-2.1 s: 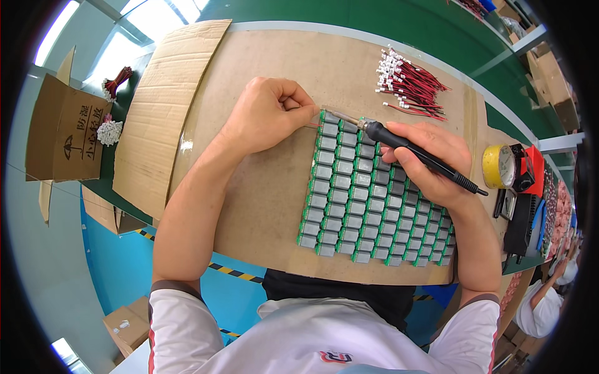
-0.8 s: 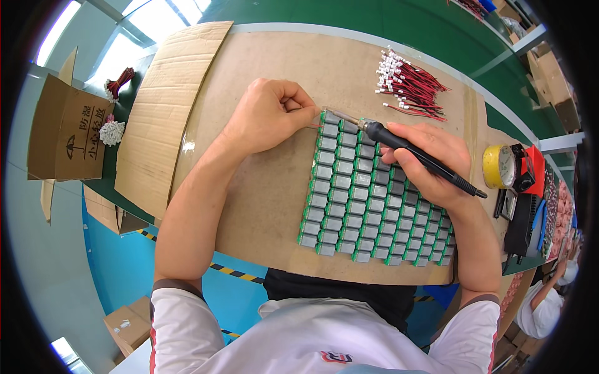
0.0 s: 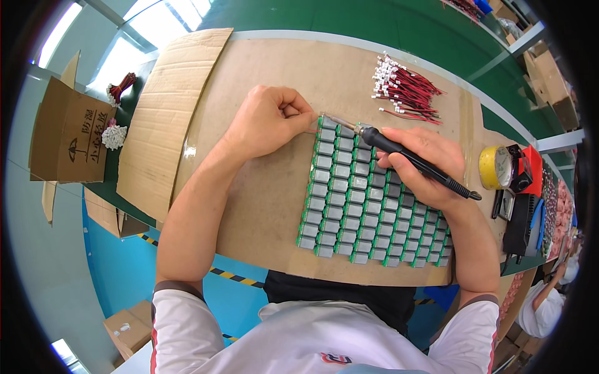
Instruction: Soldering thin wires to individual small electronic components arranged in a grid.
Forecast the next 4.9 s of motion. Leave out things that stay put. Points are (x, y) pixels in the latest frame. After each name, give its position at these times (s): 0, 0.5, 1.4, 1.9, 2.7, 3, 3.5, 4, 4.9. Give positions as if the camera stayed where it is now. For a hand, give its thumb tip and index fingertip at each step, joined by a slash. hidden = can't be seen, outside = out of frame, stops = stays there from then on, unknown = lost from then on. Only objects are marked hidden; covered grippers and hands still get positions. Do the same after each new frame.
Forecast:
black soldering iron: (401, 152) (400, 152) (402, 152) (401, 155) (401, 159) (401, 160) (401, 160) (428, 134) (467, 92)

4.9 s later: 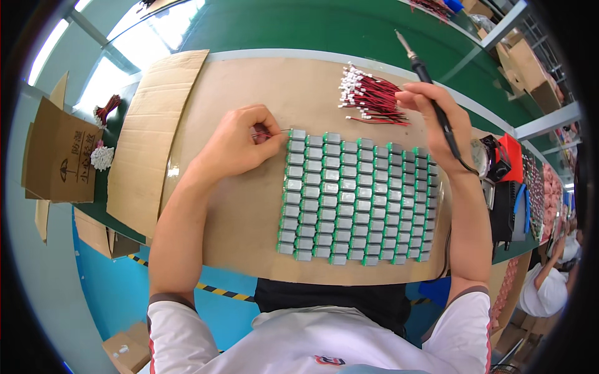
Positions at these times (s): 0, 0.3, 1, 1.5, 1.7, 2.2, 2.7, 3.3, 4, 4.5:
black soldering iron: (431, 90) (407, 101) (401, 105) (416, 95) (403, 105) (376, 126) (373, 132) (368, 143) (373, 163) (371, 164)
red-black wire with white plug: (262, 135) (262, 133) (260, 133) (257, 134) (276, 131) stops
red-black wire with white plug: hidden hidden hidden hidden (374, 116) (332, 155) (319, 160) (285, 158) (256, 139) (256, 139)
left hand: (280, 137)/(270, 138) (279, 136)/(270, 136) (279, 136)/(271, 134) (269, 130)/(267, 121) (272, 129)/(271, 114) (314, 162)/(316, 156) (321, 167)/(329, 154) (305, 161)/(308, 152) (274, 140)/(270, 141) (275, 140)/(270, 140)
right hand: (414, 99)/(407, 87) (395, 121)/(396, 106) (393, 117)/(389, 109) (398, 112)/(397, 93) (383, 131)/(379, 110) (354, 161)/(353, 138) (352, 162)/(351, 144) (349, 166)/(344, 141) (367, 169)/(354, 143) (364, 170)/(350, 147)

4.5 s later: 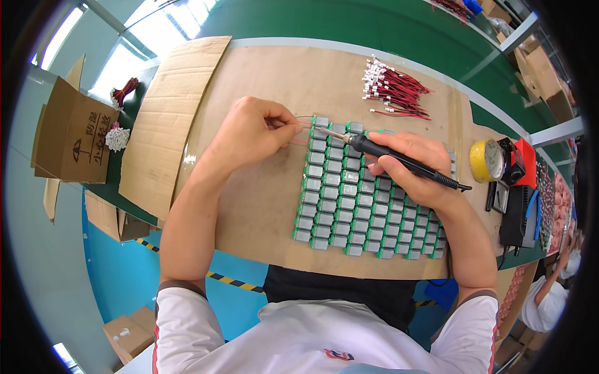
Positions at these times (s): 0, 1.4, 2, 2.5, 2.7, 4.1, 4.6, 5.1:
left hand: (295, 127)/(290, 127) (297, 126)/(291, 127) (297, 126)/(292, 126) (297, 127)/(291, 126) (296, 126)/(291, 126) (294, 129)/(291, 121) (295, 142)/(294, 135) (296, 137)/(292, 135)

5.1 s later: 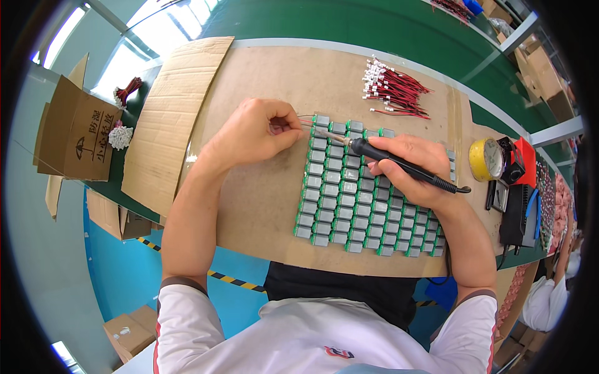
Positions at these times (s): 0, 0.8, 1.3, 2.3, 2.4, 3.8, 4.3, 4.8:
black soldering iron: (390, 159) (390, 161) (390, 161) (441, 97) (442, 98) (439, 94) (423, 96) (413, 99)
red-black wire with white plug: (280, 125) (282, 124) (283, 124) (280, 125) (281, 125) (283, 124) (300, 128) (300, 128)
red-black wire with white plug: hidden hidden hidden hidden hidden hidden (377, 98) (361, 109)
red-black wire with white plug: hidden hidden hidden hidden hidden hidden (372, 98) (364, 114)
left hand: (298, 135)/(293, 133) (300, 134)/(296, 132) (300, 134)/(296, 131) (301, 134)/(294, 132) (301, 134)/(294, 132) (292, 129)/(286, 123) (306, 101)/(306, 78) (339, 113)/(341, 100)
right hand: (384, 163)/(372, 139) (383, 167)/(371, 142) (384, 167)/(371, 142) (426, 98)/(421, 84) (426, 100)/(422, 87) (422, 102)/(422, 87) (407, 111)/(407, 95) (397, 114)/(396, 100)

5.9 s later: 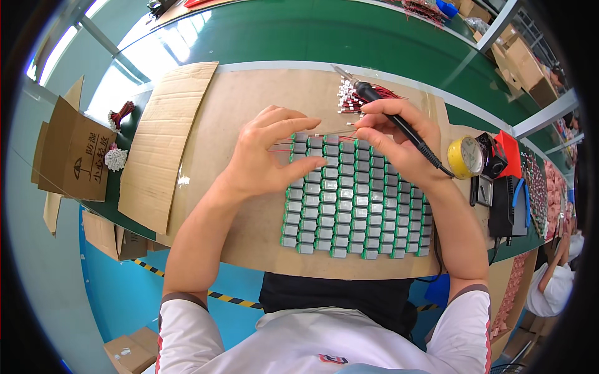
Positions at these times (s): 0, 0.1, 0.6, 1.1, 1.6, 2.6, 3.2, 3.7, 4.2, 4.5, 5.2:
black soldering iron: (387, 111) (382, 118) (366, 134) (375, 159) (368, 167) stops
red-black wire with white plug: (341, 137) (332, 141) (297, 147) (262, 154) (264, 157) (268, 163) stops
left hand: (315, 149)/(319, 124) (319, 156)/(324, 128) (314, 151)/(315, 147) (274, 158)/(269, 157) stops
right hand: (366, 133)/(364, 109) (361, 141)/(358, 117) (348, 156)/(342, 137) (364, 174)/(359, 138) (363, 173)/(350, 152) (357, 179)/(349, 157) stops

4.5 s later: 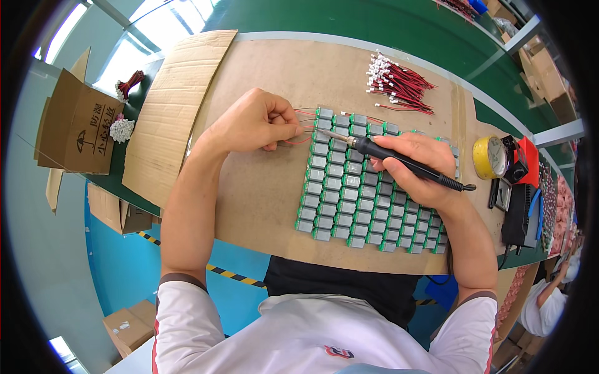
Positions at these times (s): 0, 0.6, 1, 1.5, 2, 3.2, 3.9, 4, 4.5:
red-black wire with white plug: (287, 140) (287, 140) (287, 140) (287, 137) (279, 128) stops

